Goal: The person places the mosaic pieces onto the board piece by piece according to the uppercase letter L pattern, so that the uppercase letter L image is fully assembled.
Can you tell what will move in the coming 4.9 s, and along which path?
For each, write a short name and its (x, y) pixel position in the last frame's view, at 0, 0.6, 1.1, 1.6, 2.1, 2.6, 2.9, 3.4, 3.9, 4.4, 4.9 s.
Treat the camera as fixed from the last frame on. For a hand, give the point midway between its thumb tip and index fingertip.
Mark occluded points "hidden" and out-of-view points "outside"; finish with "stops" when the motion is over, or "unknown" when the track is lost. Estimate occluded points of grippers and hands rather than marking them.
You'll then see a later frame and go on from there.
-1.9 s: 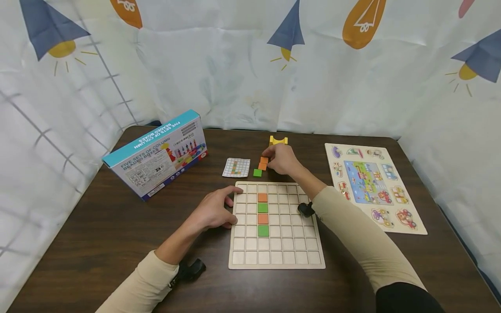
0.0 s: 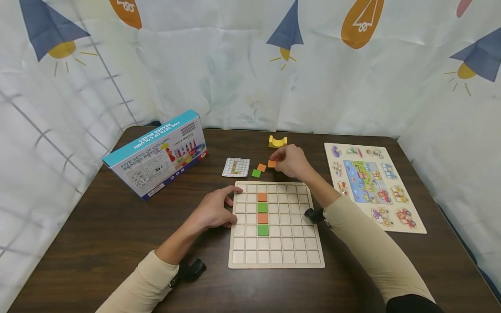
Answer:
orange square mosaic tile: (272, 163) (273, 172) (274, 181) (273, 191) (272, 203) (269, 214) (267, 221) (264, 236) (264, 241) stops
right hand: (266, 165) (268, 174) (268, 184) (267, 195) (266, 207) (263, 218) (263, 224) (259, 241) (259, 245) (258, 245) (256, 240)

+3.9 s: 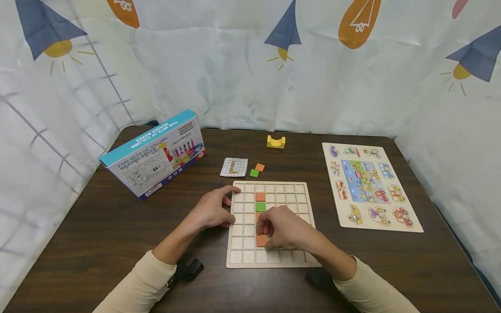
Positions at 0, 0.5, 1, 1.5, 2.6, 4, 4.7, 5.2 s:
green square mosaic tile: (254, 173) (254, 173) (254, 173) (254, 173) (254, 173) (256, 174) (263, 183) (268, 190)
right hand: (257, 245) (256, 245) (254, 240) (258, 204) (250, 173) (250, 175) (258, 185) (264, 193)

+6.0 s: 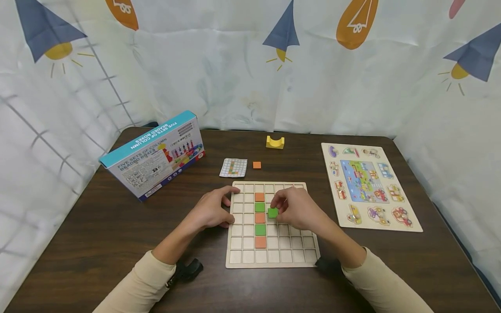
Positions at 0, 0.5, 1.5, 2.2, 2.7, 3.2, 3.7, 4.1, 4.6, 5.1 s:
green square mosaic tile: (272, 212) (274, 225) (273, 242) stops
right hand: (268, 217) (270, 230) (270, 247) (268, 247) (263, 231) (256, 180) (251, 165) stops

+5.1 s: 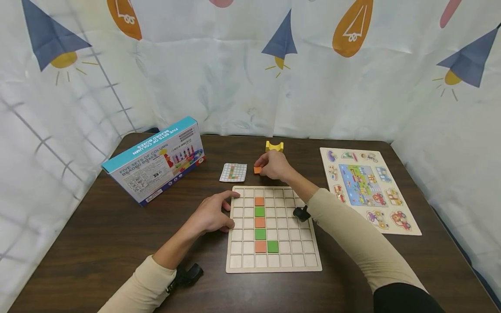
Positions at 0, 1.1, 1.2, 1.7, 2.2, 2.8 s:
orange square mosaic tile: (258, 170) (267, 184) (269, 187) (279, 199) (286, 218) (288, 235)
right hand: (250, 170) (261, 187) (263, 190) (272, 202) (281, 222) (285, 241)

